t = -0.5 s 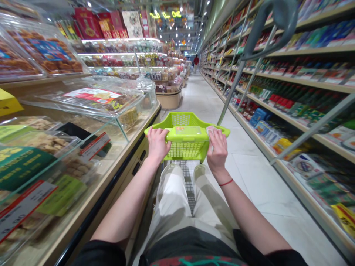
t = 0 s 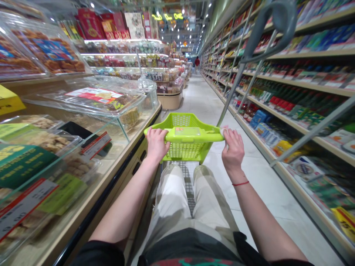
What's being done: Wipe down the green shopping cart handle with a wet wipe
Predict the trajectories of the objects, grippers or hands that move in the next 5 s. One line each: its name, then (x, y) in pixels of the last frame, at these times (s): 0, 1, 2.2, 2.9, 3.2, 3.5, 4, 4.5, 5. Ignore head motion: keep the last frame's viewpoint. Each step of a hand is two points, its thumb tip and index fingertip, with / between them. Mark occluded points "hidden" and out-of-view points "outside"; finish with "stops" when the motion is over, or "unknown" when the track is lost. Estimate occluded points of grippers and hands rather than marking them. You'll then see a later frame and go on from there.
crumpled white wet wipe: (225, 132) (179, 133) (197, 135) (194, 129) (172, 128) (193, 126) (180, 125) (175, 125) (188, 126)
left hand: (167, 141)/(169, 134) (168, 142)/(170, 135) (168, 142)/(170, 134) (168, 142)/(171, 135) (167, 142)/(169, 135) (168, 142)/(170, 135) (168, 142)/(169, 135) (174, 143)/(173, 130) (182, 143)/(178, 129)
right hand: (227, 143)/(222, 131) (189, 145)/(176, 139) (207, 143)/(193, 137) (197, 133)/(189, 127) (175, 130)/(170, 128) (194, 126)/(192, 128) (182, 125)/(182, 127) (176, 126)/(174, 127) (191, 129)/(187, 129)

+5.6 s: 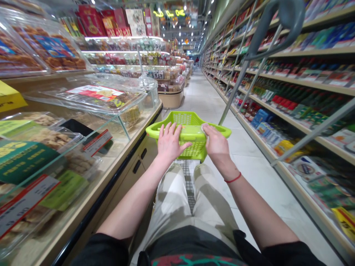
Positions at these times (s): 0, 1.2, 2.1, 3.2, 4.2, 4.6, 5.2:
crumpled white wet wipe: (205, 129) (207, 125) (217, 123) (208, 126) stops
left hand: (188, 142)/(182, 126) (194, 138)/(187, 122) (196, 135)/(191, 120) (199, 136)/(192, 122) (191, 135)/(188, 121) (182, 133)/(176, 126) (181, 134)/(176, 127)
right hand: (209, 137)/(202, 127) (213, 135)/(207, 123) (223, 129)/(217, 119) (212, 133)/(208, 123) (214, 132)/(206, 123) (210, 128)/(205, 122) (214, 131)/(207, 123)

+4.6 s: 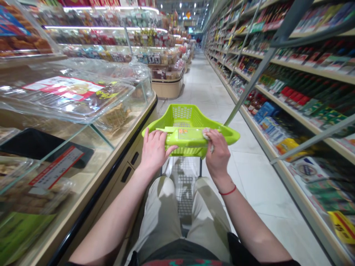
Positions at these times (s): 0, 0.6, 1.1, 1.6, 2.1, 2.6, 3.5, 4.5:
crumpled white wet wipe: (206, 134) (207, 136) (182, 137) (170, 134) (198, 133) (174, 128) (184, 126) (187, 142)
left hand: (176, 145)/(169, 134) (175, 145)/(169, 136) (175, 146)/(169, 137) (175, 145)/(170, 137) (178, 146)/(170, 137) (176, 145)/(169, 137) (176, 146)/(169, 137) (162, 146)/(165, 138)
right hand: (211, 141)/(205, 132) (215, 145)/(207, 135) (191, 144)/(177, 139) (176, 143)/(164, 136) (208, 140)/(195, 134) (174, 129)/(171, 129) (186, 129)/(180, 127) (199, 154)/(186, 151)

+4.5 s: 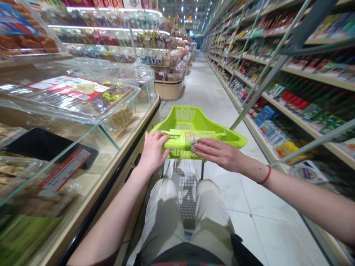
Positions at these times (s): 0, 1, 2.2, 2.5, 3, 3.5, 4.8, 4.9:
crumpled white wet wipe: (195, 145) (181, 148) (184, 151) (212, 151) (205, 143) (234, 140) (229, 141) (232, 137)
left hand: (169, 148)/(171, 140) (166, 151)/(169, 140) (167, 148)/(168, 141) (169, 148)/(169, 140) (190, 153)/(188, 132) (196, 149)/(191, 133) (192, 151)/(187, 135) (192, 151)/(187, 135)
right hand: (207, 156)/(194, 154) (191, 159)/(178, 156) (196, 160)/(182, 158) (225, 160)/(214, 156) (214, 157)/(205, 150) (242, 151)/(234, 137) (234, 149)/(227, 140) (239, 141)/(231, 135)

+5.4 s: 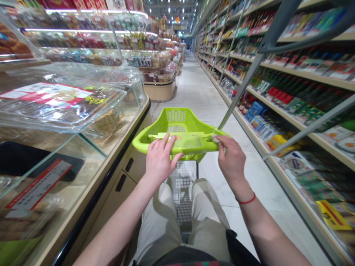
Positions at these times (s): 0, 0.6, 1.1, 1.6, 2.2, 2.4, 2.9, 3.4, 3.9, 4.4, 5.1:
crumpled white wet wipe: (215, 139) (225, 141) (184, 142) (191, 143) (198, 143) (190, 142) (189, 143) (163, 142) (188, 147) (176, 148) (164, 137)
left hand: (182, 153)/(175, 137) (181, 154)/(176, 137) (180, 154)/(175, 138) (181, 154)/(175, 138) (181, 155)/(172, 135) (181, 154)/(174, 136) (177, 155)/(162, 137) (173, 153)/(164, 144) stops
right hand: (220, 144)/(214, 138) (230, 149)/(223, 140) (190, 153)/(178, 143) (198, 150)/(186, 142) (206, 151)/(194, 146) (197, 148)/(185, 146) (197, 151)/(185, 147) (170, 150)/(156, 152) (199, 155)/(185, 155) (188, 155)/(174, 157) (165, 138)/(160, 138)

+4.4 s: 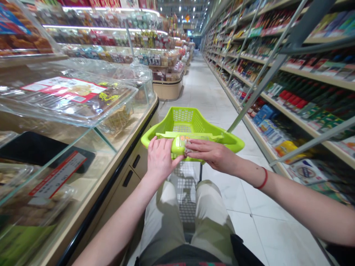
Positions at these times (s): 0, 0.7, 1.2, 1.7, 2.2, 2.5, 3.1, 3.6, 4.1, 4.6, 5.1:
crumpled white wet wipe: (187, 148) (174, 136) (205, 136) (186, 138) (178, 149) (188, 151) (183, 153) (212, 153) (190, 148) (214, 145) (227, 145)
right hand: (199, 155)/(186, 157) (175, 137)/(170, 136) (207, 137)/(200, 136) (191, 141)/(182, 139) (183, 164)/(174, 161) (199, 166)/(186, 164) (191, 166)/(180, 162) (222, 164)/(211, 163) (197, 157)/(186, 154) (220, 155)/(214, 144) (235, 154)/(227, 144)

